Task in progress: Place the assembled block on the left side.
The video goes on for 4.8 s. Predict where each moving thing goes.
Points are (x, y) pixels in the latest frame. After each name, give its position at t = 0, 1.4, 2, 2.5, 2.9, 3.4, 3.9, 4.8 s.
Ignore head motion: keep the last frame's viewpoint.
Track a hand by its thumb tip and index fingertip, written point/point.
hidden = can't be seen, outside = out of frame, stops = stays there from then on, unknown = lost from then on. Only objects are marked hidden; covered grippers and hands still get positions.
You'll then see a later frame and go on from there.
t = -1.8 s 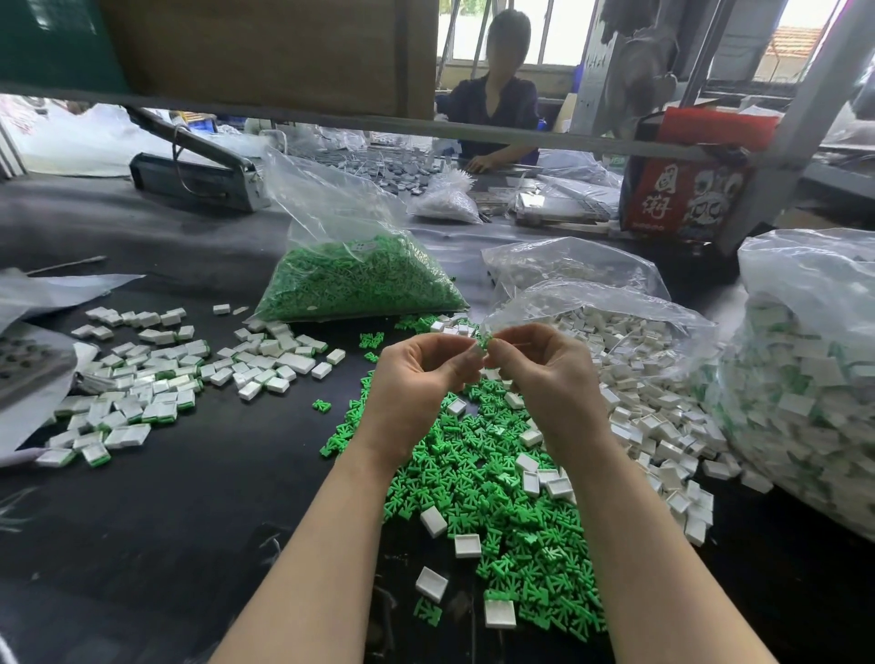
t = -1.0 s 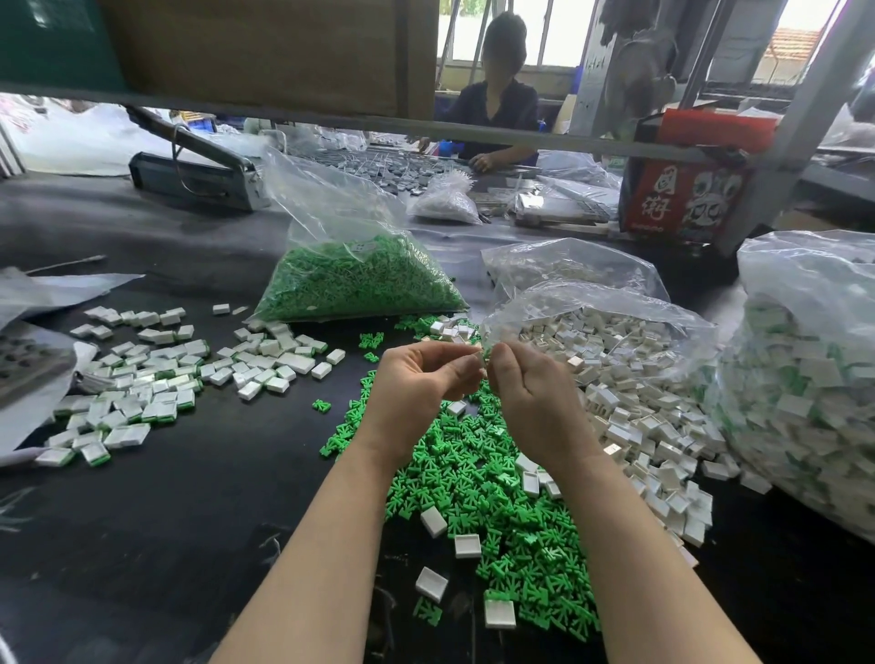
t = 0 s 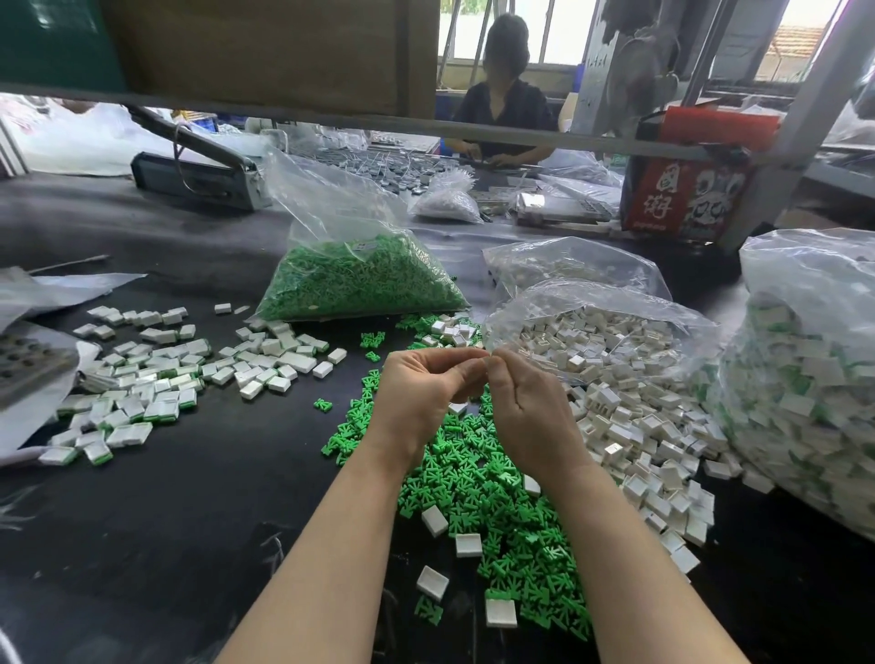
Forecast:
left hand: (489, 363)/(495, 356) (470, 359)/(485, 352) (478, 356)/(492, 349) (479, 359)/(491, 354) (472, 360)/(487, 358) (483, 365)/(492, 368) (483, 366)/(500, 367) (503, 360)/(505, 344)
right hand: (492, 360)/(479, 385) (485, 347)/(459, 379) (486, 343)/(451, 380) (483, 346)/(453, 380) (481, 347)/(454, 387) (486, 351)/(465, 388) (482, 349)/(468, 402) (502, 346)/(497, 384)

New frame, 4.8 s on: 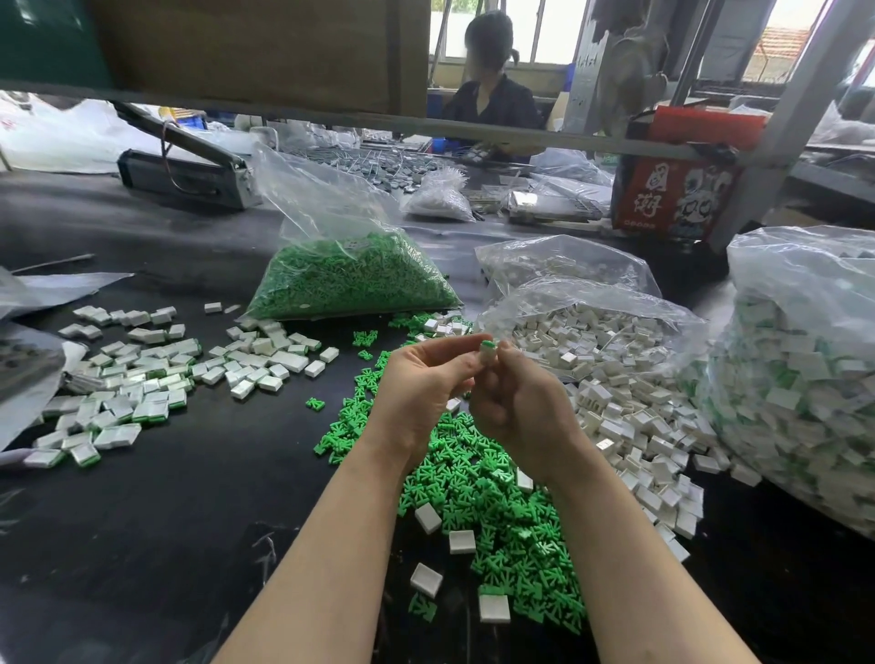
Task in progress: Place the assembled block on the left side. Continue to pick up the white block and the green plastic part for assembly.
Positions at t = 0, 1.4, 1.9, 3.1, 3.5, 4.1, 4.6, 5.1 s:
left hand: (496, 357)/(497, 341) (374, 403)/(391, 397) (414, 392)/(430, 383) (455, 350)/(452, 330) (461, 355)/(429, 353) (457, 352)/(444, 341) (462, 353)/(454, 338) (462, 354)/(456, 337)
right hand: (494, 344)/(490, 381) (513, 386)/(506, 382) (488, 408)/(458, 389) (454, 416)/(449, 405) (464, 408)/(462, 403) (473, 351)/(471, 334) stops

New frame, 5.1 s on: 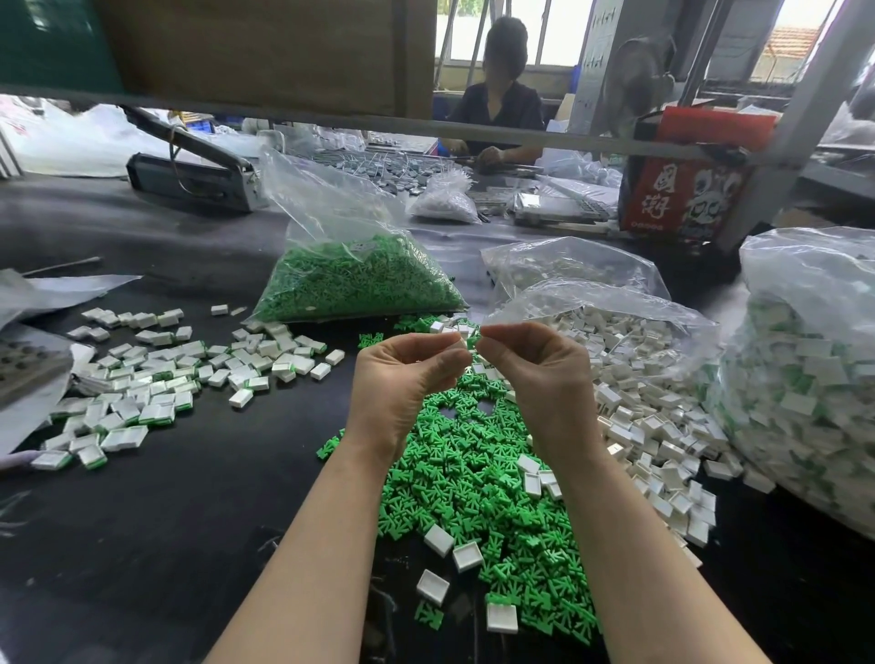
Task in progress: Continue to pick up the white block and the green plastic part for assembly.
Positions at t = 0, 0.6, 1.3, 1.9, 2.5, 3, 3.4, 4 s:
small green plastic part: (473, 338) (471, 343) (476, 338) (469, 347) (471, 353) (476, 356) (474, 364) (471, 373)
left hand: (469, 358)/(463, 340) (468, 362)/(463, 344) (466, 352)/(468, 337) (466, 361)/(468, 343) (469, 355)/(472, 339) (463, 356)/(474, 355) (467, 364)/(476, 362) (463, 370)/(474, 366)
right hand: (479, 349)/(481, 334) (477, 351)/(477, 337) (483, 344)/(485, 331) (471, 354)/(475, 344) (474, 355)/(476, 381) (481, 354)/(485, 386) (479, 364)/(487, 393) (475, 371)/(481, 400)

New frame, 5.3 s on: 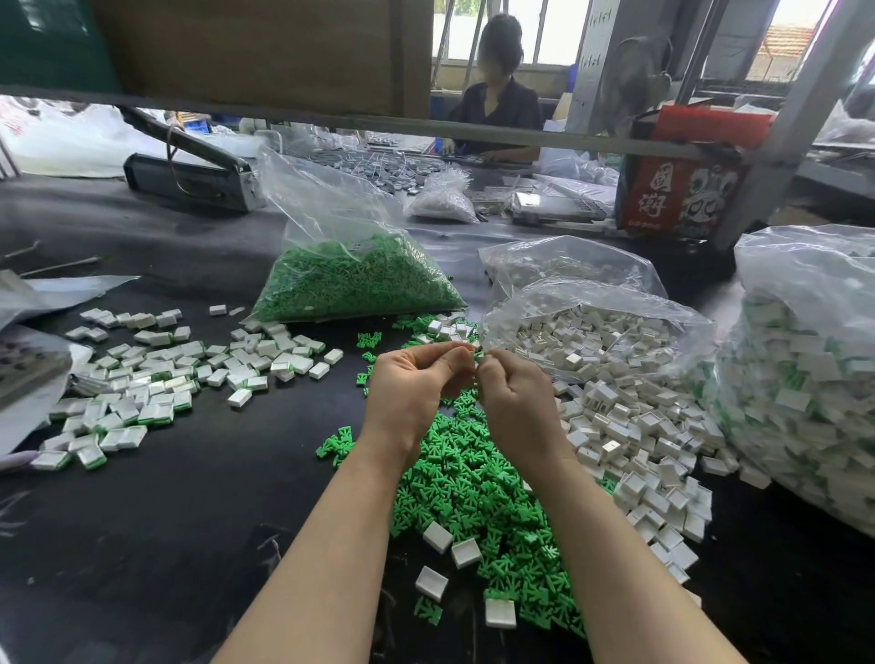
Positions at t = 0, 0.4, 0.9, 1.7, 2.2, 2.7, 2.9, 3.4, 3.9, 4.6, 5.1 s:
left hand: (470, 354)/(474, 349) (474, 354)/(479, 352) (479, 356)/(487, 350) (480, 356)/(484, 354) (471, 346)/(492, 384) (443, 332)/(439, 369) (452, 336)/(448, 374) (461, 337)/(494, 387) (457, 338)/(479, 388) (468, 342)/(477, 384) (467, 354)/(468, 390)
right hand: (484, 359)/(476, 390) (492, 348)/(462, 372) (498, 346)/(476, 379) (503, 346)/(478, 379) (481, 345)/(459, 384) (494, 339)/(495, 375) (487, 329)/(483, 381) (478, 346)/(459, 384) (476, 342)/(465, 379) (482, 352)/(485, 392) (479, 355)/(478, 392)

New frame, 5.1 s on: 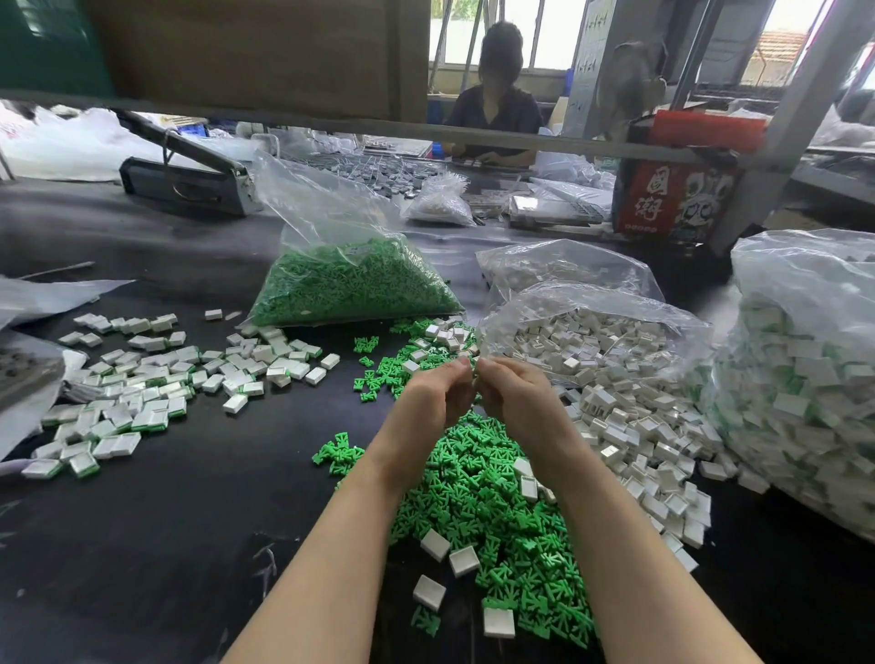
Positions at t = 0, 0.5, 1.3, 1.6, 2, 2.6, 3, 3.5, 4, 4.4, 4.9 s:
left hand: (465, 359)/(465, 396) (462, 356)/(459, 393) (472, 348)/(472, 388) (472, 347)/(470, 388) (468, 348)/(473, 387) (468, 343)/(469, 388) (467, 343)/(471, 391) (468, 344)/(473, 389) (474, 350)/(500, 399) (476, 354)/(507, 393) (482, 367)/(487, 376)
right hand: (477, 360)/(475, 398) (495, 354)/(502, 386) (494, 350)/(492, 383) (495, 350)/(492, 386) (492, 348)/(487, 384) (493, 344)/(477, 381) (496, 349)/(491, 382) (487, 346)/(471, 380) (485, 356)/(476, 394) (487, 356)/(474, 398) (490, 358)/(489, 391)

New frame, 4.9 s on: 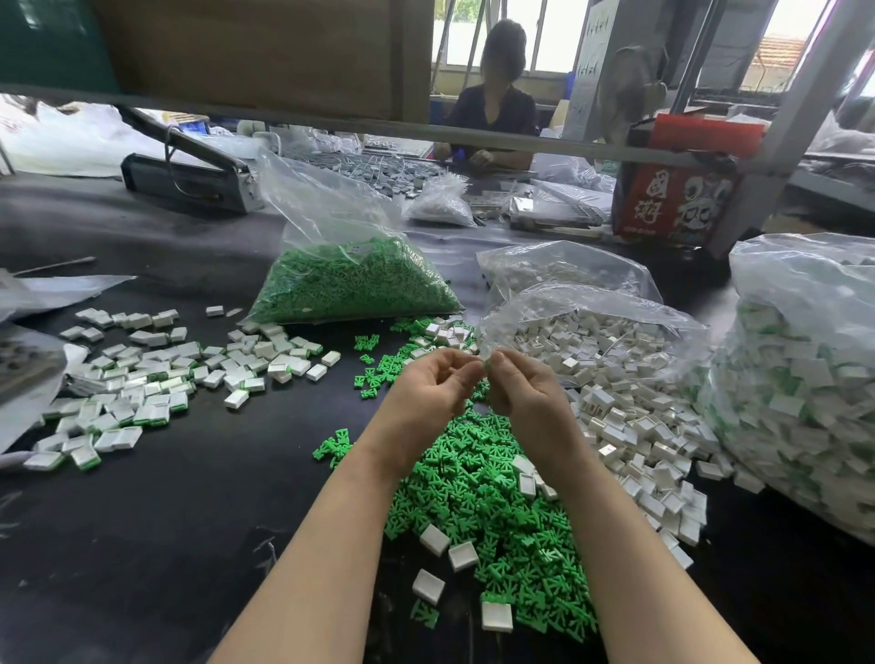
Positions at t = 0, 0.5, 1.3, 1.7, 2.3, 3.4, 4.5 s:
small green plastic part: (485, 364) (490, 363) (484, 372) (483, 400) (494, 380) (482, 350) (481, 347)
left hand: (483, 365)/(488, 374) (487, 371)/(484, 362) (482, 373)/(491, 364) (481, 370)/(488, 363) (458, 349)/(458, 349) (476, 360)/(473, 351) (476, 361)/(471, 355)
right hand: (490, 356)/(490, 389) (508, 335)/(473, 400) (488, 339)/(452, 371) (478, 338)/(458, 386) (490, 398)/(469, 374) (489, 355)/(487, 343) (486, 356)/(486, 344)

